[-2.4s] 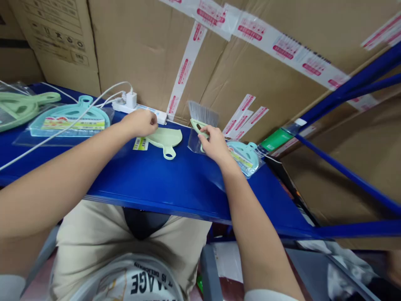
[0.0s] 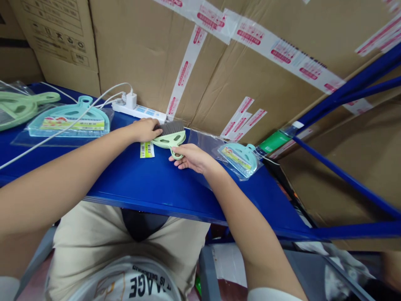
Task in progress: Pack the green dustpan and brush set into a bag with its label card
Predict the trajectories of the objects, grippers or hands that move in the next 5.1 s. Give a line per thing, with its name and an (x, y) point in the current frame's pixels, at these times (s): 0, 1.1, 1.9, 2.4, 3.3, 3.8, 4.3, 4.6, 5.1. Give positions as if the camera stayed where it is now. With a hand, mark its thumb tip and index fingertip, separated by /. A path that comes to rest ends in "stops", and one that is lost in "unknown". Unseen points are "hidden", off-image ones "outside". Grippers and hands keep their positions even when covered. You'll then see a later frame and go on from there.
green dustpan: (167, 142) (169, 130) (170, 128) (169, 124) (166, 121) stops
green brush with grey bristles: (170, 136) (173, 130) (176, 129) (175, 125) (170, 121) stops
left hand: (160, 132)/(158, 129) (170, 126)/(170, 122) (172, 126)/(173, 121) (168, 123)/(167, 118) (163, 119)/(161, 114) (161, 117)/(158, 110) stops
right hand: (169, 150)/(171, 154) (189, 135)/(189, 136) (197, 133)/(197, 127) (129, 180)/(132, 165) (185, 141)/(187, 152) (192, 148)/(196, 139) (193, 147)/(201, 136) (195, 148)/(201, 138) (199, 144)/(203, 138)

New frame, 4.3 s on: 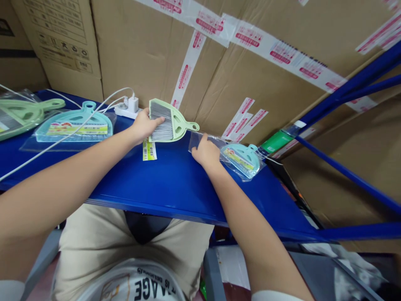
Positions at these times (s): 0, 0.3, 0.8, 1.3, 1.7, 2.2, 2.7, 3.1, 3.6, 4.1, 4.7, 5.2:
green dustpan: (167, 122) (168, 122) (167, 120) (170, 128) (171, 122) (173, 121) (173, 122) (175, 118) (175, 123) (175, 122) (175, 125) (178, 129)
green brush with grey bristles: (172, 122) (172, 122) (171, 121) (174, 129) (175, 123) (177, 123) (178, 124) (180, 120) (179, 124) (180, 124) (179, 127) (182, 130)
clear plastic bag: (204, 145) (205, 145) (204, 143) (199, 137) (201, 124) (197, 120) (196, 120) (195, 117) (193, 123) (191, 126) (189, 131) (186, 133)
right hand: (195, 149)/(202, 137) (197, 149)/(202, 139) (201, 145)/(205, 140) (201, 142)/(204, 134) (197, 137)/(197, 126) (191, 136)/(188, 126) (189, 136)/(185, 127) (188, 135)/(185, 126) (198, 130)/(197, 122) (210, 130)/(206, 129) (203, 132)/(204, 133) (206, 134)/(206, 132)

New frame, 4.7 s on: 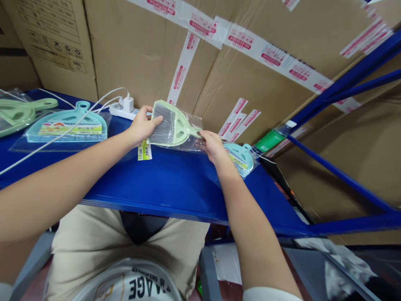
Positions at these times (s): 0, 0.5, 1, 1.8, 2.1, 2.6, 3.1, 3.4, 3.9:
green dustpan: (170, 125) (173, 129) (174, 128) (181, 128) (182, 130) (187, 135) (186, 142) (185, 147) (183, 150)
green brush with grey bristles: (174, 127) (177, 130) (178, 129) (185, 129) (186, 131) (190, 136) (189, 142) (189, 146) (187, 150)
clear plastic bag: (183, 131) (180, 133) (179, 132) (177, 129) (178, 130) (181, 136) (181, 142) (180, 148) (179, 152)
left hand: (162, 120)/(156, 114) (156, 121)/(158, 119) (161, 127)/(158, 119) (154, 125)/(156, 121) (158, 127)/(158, 122) (147, 134)/(143, 129) (148, 143)/(146, 138) (151, 147)/(147, 139) (152, 147)/(148, 141)
right hand: (198, 132)/(199, 133) (200, 134)/(201, 132) (202, 133)/(202, 132) (207, 133)/(205, 131) (207, 134)/(206, 131) (212, 136)/(211, 133) (210, 138)/(210, 134) (209, 139)/(207, 136) (204, 140)/(201, 139)

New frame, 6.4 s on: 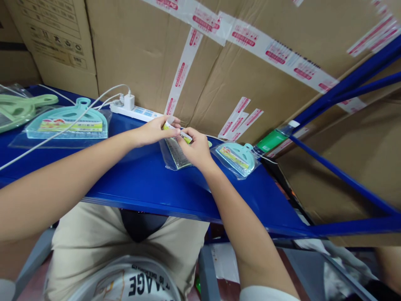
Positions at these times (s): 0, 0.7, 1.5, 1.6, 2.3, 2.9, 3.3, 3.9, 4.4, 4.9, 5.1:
yellow-green label card: (177, 132) (176, 133) (181, 129) (178, 132) (175, 137) (175, 136) (173, 133) (170, 132) (174, 129) (182, 138) (179, 140)
left hand: (181, 133)/(180, 125) (181, 135)/(163, 129) (176, 126)/(173, 107) (178, 131)/(178, 112) (182, 122)/(171, 134) (183, 125)/(166, 133) (181, 125)/(161, 127) (165, 96)/(162, 117) (160, 95)/(159, 105) (175, 150)/(186, 136) (174, 145)/(176, 141)
right hand: (175, 136)/(174, 140) (175, 140)/(173, 142) (182, 135)/(182, 139) (178, 138)/(177, 141) (173, 140)/(172, 143) (173, 140)/(173, 142) (174, 139)/(175, 143) (174, 138)/(176, 141) (178, 136)/(181, 139) (174, 140)/(176, 142) (168, 141)/(174, 145)

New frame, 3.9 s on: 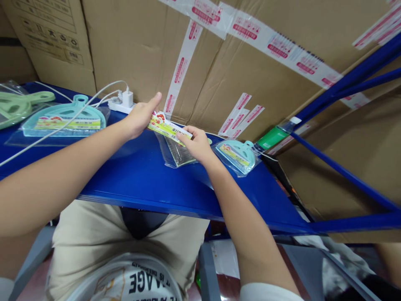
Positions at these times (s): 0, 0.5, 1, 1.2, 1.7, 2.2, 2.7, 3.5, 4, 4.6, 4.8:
yellow-green label card: (169, 129) (173, 126) (181, 136) (178, 138) (174, 134) (175, 135) (173, 140) (176, 137) (176, 136) (179, 140) (178, 140)
left hand: (163, 92)/(161, 114) (159, 91)/(158, 102) (174, 148)/(185, 133) (173, 142)/(175, 138) (166, 136)/(165, 134) (163, 136)/(165, 133) (164, 135)/(168, 134) (163, 135)/(169, 136) (161, 134)/(159, 136) (173, 140)/(176, 137) (172, 140)/(174, 139)
right hand: (173, 136)/(176, 139) (178, 133)/(180, 136) (173, 137)/(175, 140) (167, 139)/(173, 142) (171, 140)/(176, 137) (172, 141)/(171, 135) (177, 138)/(176, 137) (180, 140)/(178, 138) (185, 142)/(182, 137) (182, 139)/(177, 141) (182, 140)/(176, 141)

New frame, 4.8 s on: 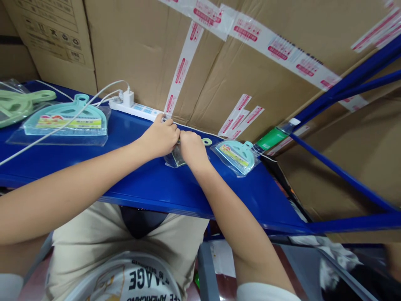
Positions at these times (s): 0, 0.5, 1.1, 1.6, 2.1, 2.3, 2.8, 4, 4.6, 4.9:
green dustpan: (178, 156) (178, 156) (178, 156) (178, 156) (178, 156) (178, 156) (178, 156) (178, 156) (178, 156) (184, 148)
green brush with grey bristles: (178, 154) (178, 154) (178, 154) (178, 154) (178, 154) (178, 154) (178, 154) (178, 154) (178, 154) (187, 147)
clear plastic bag: (175, 159) (175, 159) (175, 159) (175, 159) (175, 159) (175, 159) (175, 159) (175, 159) (175, 159) (180, 149)
yellow-green label card: (179, 140) (178, 137) (177, 137) (194, 122) (188, 127) (178, 132) (170, 132) (174, 129) (164, 128) (166, 136)
left hand: (172, 140)/(174, 139) (167, 139)/(168, 140) (164, 135)/(167, 136) (159, 123)/(160, 121) (181, 122)/(180, 123) (173, 126)/(175, 129) (160, 128)/(161, 128) (168, 116)/(169, 132) (161, 124)/(162, 118) (165, 133)/(165, 126)
right hand: (182, 140)/(176, 141) (178, 142)/(176, 141) (184, 140)/(181, 140) (203, 134)/(202, 136) (193, 132)/(195, 134) (186, 132)/(187, 135) (181, 136)/(177, 137) (178, 129)/(178, 130) (196, 132)/(196, 133) (199, 140)/(201, 140)

